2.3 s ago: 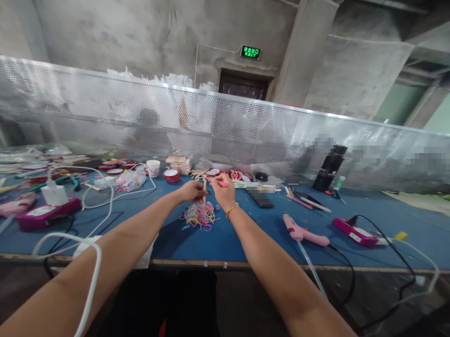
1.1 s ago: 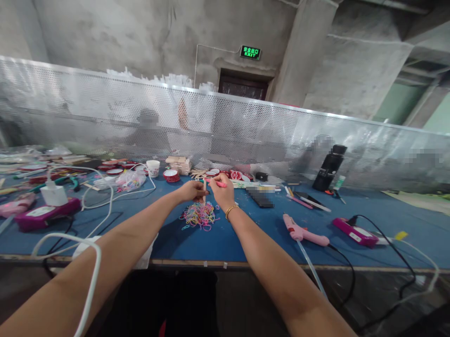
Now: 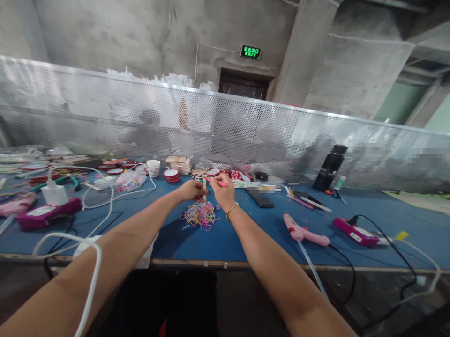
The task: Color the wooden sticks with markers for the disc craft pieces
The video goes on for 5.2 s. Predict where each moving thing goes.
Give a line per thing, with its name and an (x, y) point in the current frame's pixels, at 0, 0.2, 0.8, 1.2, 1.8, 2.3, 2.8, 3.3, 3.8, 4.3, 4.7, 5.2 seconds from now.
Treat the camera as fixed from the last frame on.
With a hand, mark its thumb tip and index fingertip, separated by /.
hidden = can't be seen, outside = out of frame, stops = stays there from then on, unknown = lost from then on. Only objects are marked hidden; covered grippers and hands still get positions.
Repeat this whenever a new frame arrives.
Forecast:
right hand: (214, 179)/(214, 183) (214, 179)/(214, 183) (213, 180)/(213, 183) (213, 179)/(213, 183) (213, 179)/(214, 183) (214, 179)/(214, 183) (214, 179)/(214, 182) (214, 179)/(214, 183) (213, 178)/(210, 179) (206, 185)/(208, 179) (206, 184)/(209, 178) (209, 183)/(210, 179)

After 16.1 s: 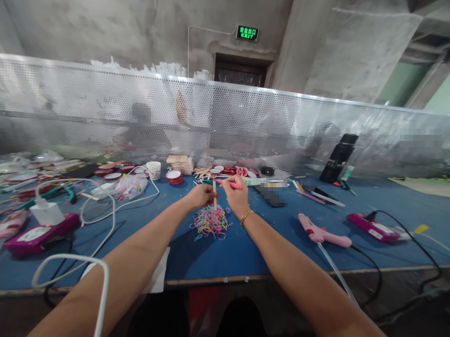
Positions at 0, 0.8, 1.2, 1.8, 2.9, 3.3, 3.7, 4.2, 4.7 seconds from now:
left hand: (224, 196)/(216, 198) (223, 195)/(216, 197) (221, 195)/(216, 196) (219, 191)/(217, 195) stops

